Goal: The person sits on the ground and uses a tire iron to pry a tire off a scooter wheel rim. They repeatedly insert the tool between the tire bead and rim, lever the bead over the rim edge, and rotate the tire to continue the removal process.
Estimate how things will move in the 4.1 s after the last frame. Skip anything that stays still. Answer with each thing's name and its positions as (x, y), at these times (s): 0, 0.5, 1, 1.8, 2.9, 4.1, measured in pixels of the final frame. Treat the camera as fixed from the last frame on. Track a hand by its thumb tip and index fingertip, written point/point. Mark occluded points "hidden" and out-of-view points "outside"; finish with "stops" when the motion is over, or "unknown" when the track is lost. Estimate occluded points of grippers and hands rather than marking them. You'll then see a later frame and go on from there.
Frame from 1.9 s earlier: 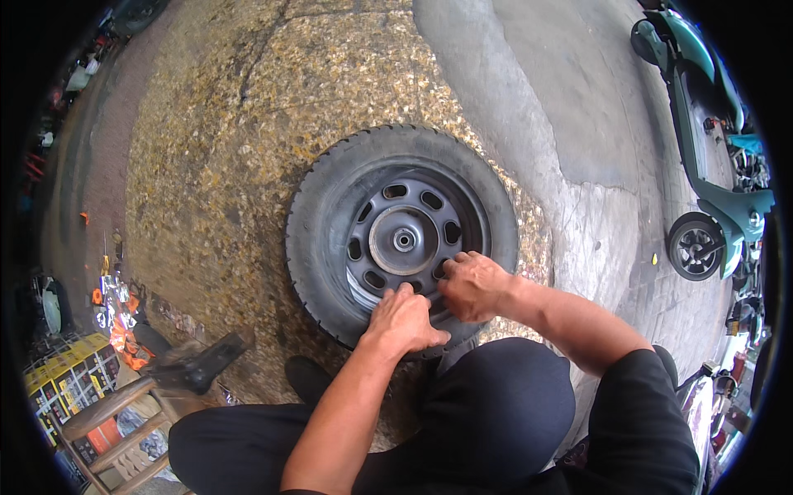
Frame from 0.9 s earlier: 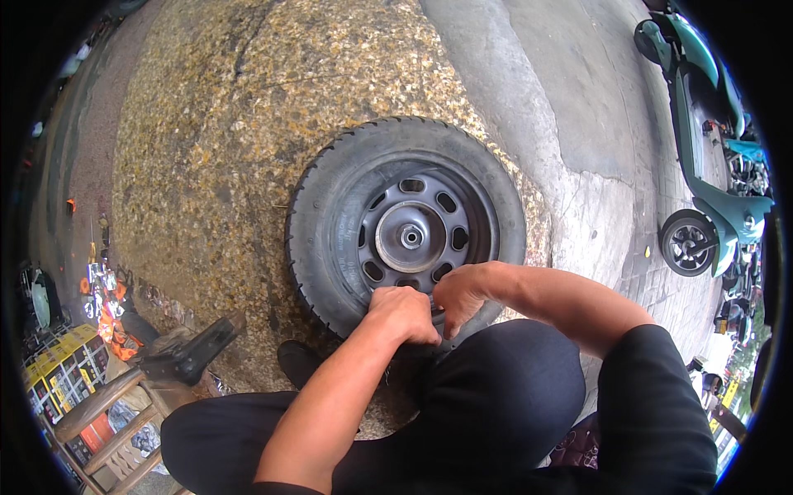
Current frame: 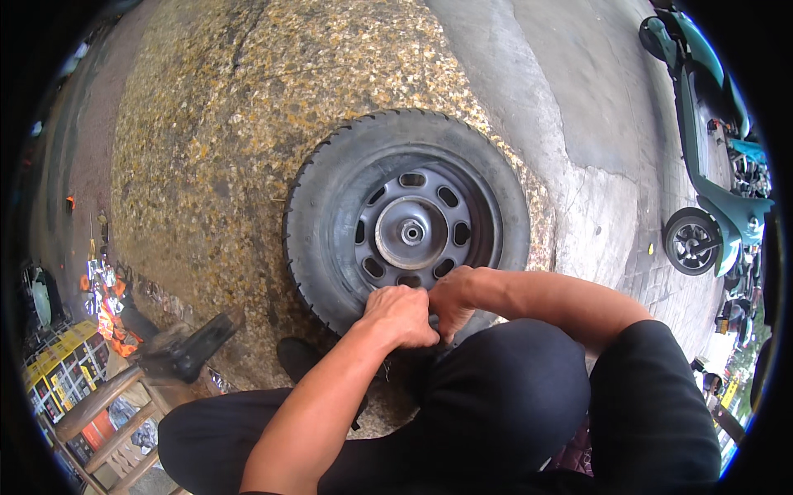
left hand: (429, 339)/(412, 318) (435, 343)/(417, 321) (423, 336)/(410, 305) (407, 296)/(395, 279) (295, 227)/(299, 222) (492, 276)/(461, 247)
right hand: (447, 345)/(436, 319) (444, 338)/(446, 308) (442, 340)/(437, 313) (437, 338)/(424, 313) (373, 323)/(377, 306) (517, 221)/(490, 221)

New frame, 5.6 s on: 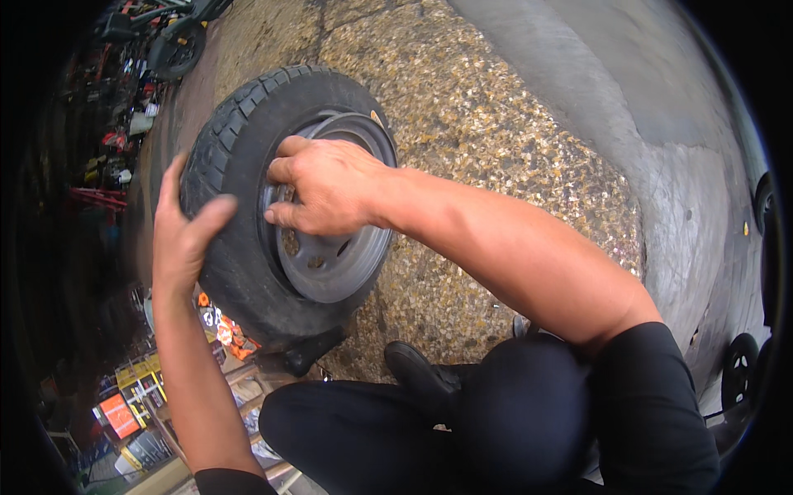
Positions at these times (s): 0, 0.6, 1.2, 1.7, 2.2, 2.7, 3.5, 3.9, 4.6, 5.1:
scooter wheel with black tire and gray rim: (292, 208) (271, 217) (268, 212) (265, 209) (256, 192) (277, 196) (286, 217) (288, 216) (280, 172) (269, 177)
long flat steel tire iron: hidden hidden hidden (494, 349) (494, 349) (494, 349) (494, 349) (494, 349) (521, 344) (493, 222)
left hand: (222, 202)/(191, 153) (227, 237)/(181, 187) (246, 229)/(189, 174) (239, 227)/(187, 169) (240, 221)/(196, 153) (236, 214)/(193, 154) (189, 221)/(228, 211) (174, 219)/(213, 205) (195, 140)/(244, 136) (199, 146)/(254, 135)
right hand: (276, 218)/(279, 181) (297, 204)/(276, 180) (298, 213)/(267, 197) (445, 243)/(440, 232) (436, 220)/(433, 213) (276, 198)/(271, 207) (360, 219)/(363, 217) (544, 370)/(546, 367) (529, 372)/(544, 361) (538, 257)/(549, 235)

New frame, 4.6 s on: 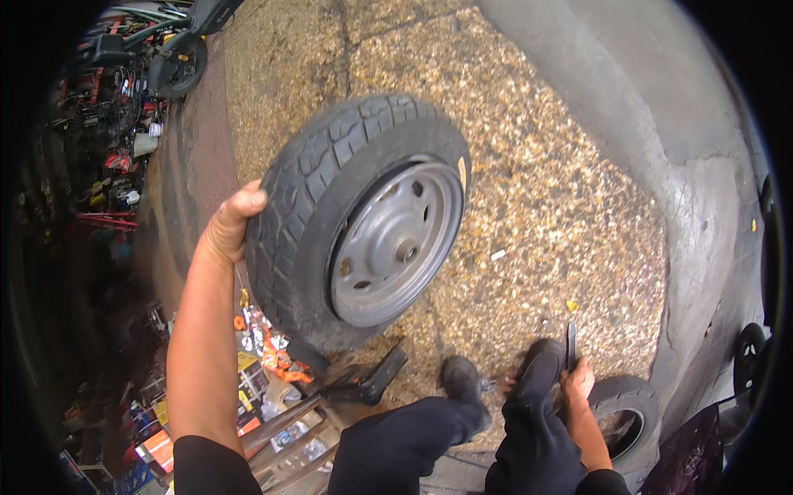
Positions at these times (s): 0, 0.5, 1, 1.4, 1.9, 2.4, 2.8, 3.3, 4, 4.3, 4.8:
scooter wheel with black tire and gray rim: (359, 225) (353, 234) (350, 238) (346, 236) (344, 235) (346, 225) (334, 223) (353, 210) (359, 213) (360, 211) (357, 203)
long flat steel tire iron: (571, 359) (585, 295) (470, 255) (424, 229) (407, 173) (367, 293) (344, 324) (332, 370) (313, 400) (326, 415) (295, 387)
left hand: (258, 196)/(303, 179) (270, 206)/(317, 180) (322, 226)/(284, 142) (299, 219)/(279, 142) (293, 216)/(275, 144) (290, 202)/(261, 144) (318, 235)/(279, 218) (326, 227)/(312, 207) (334, 232)/(324, 220) (335, 223)/(324, 214) (335, 207)/(326, 198)
right hand: (566, 372)/(579, 361) (583, 280)/(592, 259) (616, 237)/(598, 207) (578, 232)/(530, 211) (499, 165)/(516, 178) (508, 287)/(495, 251) (506, 310)/(493, 276) (483, 345)/(480, 300) (426, 413)/(425, 360) (416, 424)/(412, 370) (407, 400)/(395, 344)

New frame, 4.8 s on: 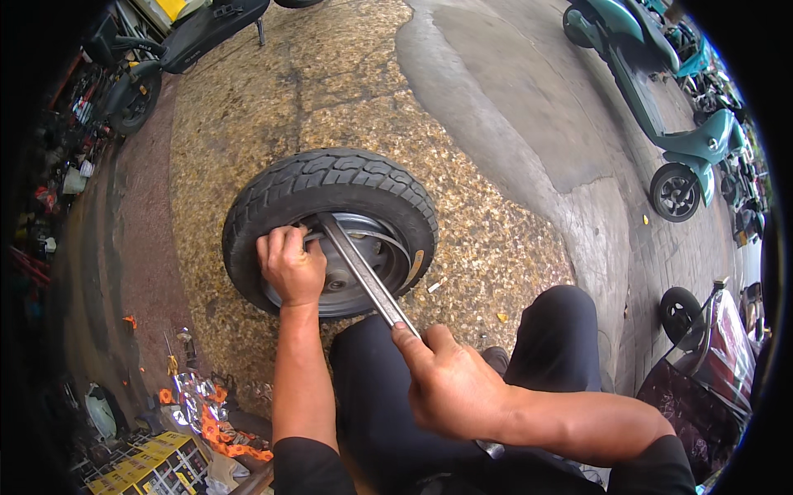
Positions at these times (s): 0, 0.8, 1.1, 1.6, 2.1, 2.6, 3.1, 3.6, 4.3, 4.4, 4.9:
scooter wheel with black tire and gray rim: (331, 234) (331, 231) (329, 231) (333, 231) (335, 233) (336, 232) (342, 226) (349, 223) (324, 226) (317, 229) (290, 253)
long flat steel tire iron: (388, 307) (374, 298) (372, 291) (376, 296) (373, 299) (371, 297) (371, 300) (364, 295) (385, 298) (386, 296) (366, 300)
left hand: (309, 238)/(304, 228) (301, 236)/(289, 228) (302, 243)/(293, 232) (306, 261)/(295, 248) (324, 263)/(305, 233) (321, 257)/(305, 231) (277, 231)/(270, 211) (336, 233)/(335, 228) (366, 240)/(362, 247) (363, 240)/(361, 248) (336, 257)/(337, 265)
right hand: (422, 378)/(401, 327) (401, 370)/(390, 325) (407, 374)/(396, 330) (416, 381)/(402, 343) (411, 385)/(398, 345) (408, 383)/(395, 342) (402, 380)/(389, 333) (385, 367)/(373, 316) (413, 383)/(423, 354) (423, 377)/(436, 360) (436, 368)/(450, 350)

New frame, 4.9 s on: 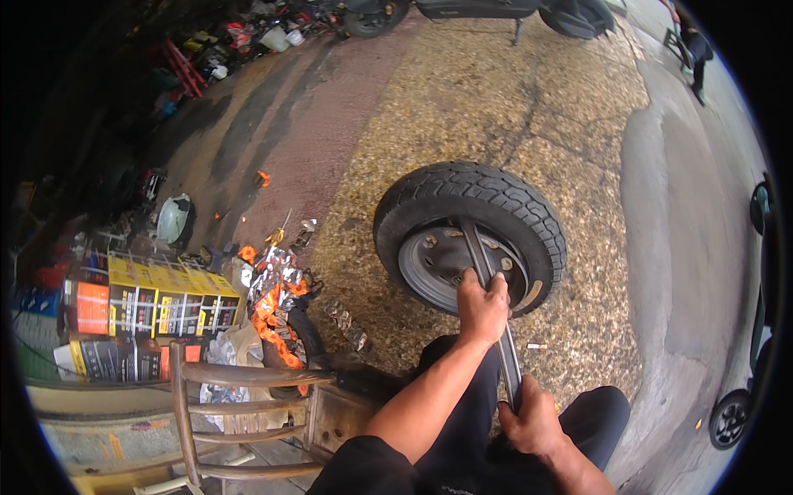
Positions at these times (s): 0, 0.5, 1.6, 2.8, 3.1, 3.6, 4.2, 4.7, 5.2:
scooter wheel with black tire and gray rim: (470, 241) (463, 245) (450, 257) (477, 234) (479, 215) (479, 221) (489, 194) stops
long flat steel tire iron: (498, 319) (485, 320) (468, 349) (604, 443) (643, 436) (655, 350) (599, 147) (229, 41) (188, 43)
left hand: (501, 272)/(497, 278) (475, 268)/(463, 265) (394, 261)/(403, 256) (439, 215)/(438, 217) (454, 182)/(455, 190) (454, 189)/(454, 194) (404, 141)/(405, 144) (240, 50)/(244, 52) (197, 41)/(197, 42)
right hand: (501, 405)/(520, 401) (488, 404)/(507, 396) (489, 437)/(500, 420) outside (624, 494)/outside (668, 394)/(674, 398) (636, 180)/(647, 192) (213, 23)/(224, 23) outside/(259, 3)

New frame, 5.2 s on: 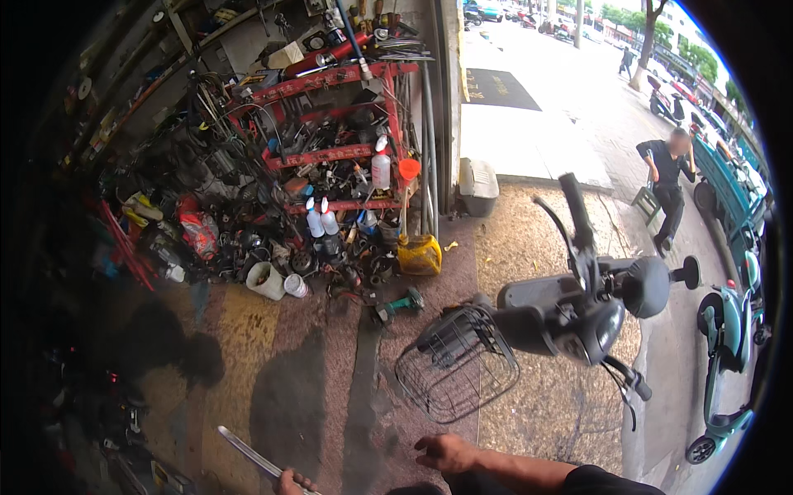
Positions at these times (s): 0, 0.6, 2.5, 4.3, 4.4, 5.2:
long flat steel tire iron: (269, 468) (230, 222) hidden hidden hidden (559, 480)
yellow-handled pliers: hidden hidden (414, 156) (408, 371) (406, 444) outside
left hand: (289, 466)/(293, 472) (241, 224)/(241, 227) (219, 94)/(214, 97) (303, 136)/(297, 135) (316, 205)/(310, 205) (565, 483)/(557, 485)
right hand: (418, 461)/(417, 448) (376, 331)/(386, 327) (415, 167)/(414, 167) (386, 366)/(397, 373) (387, 441)/(394, 446) outside

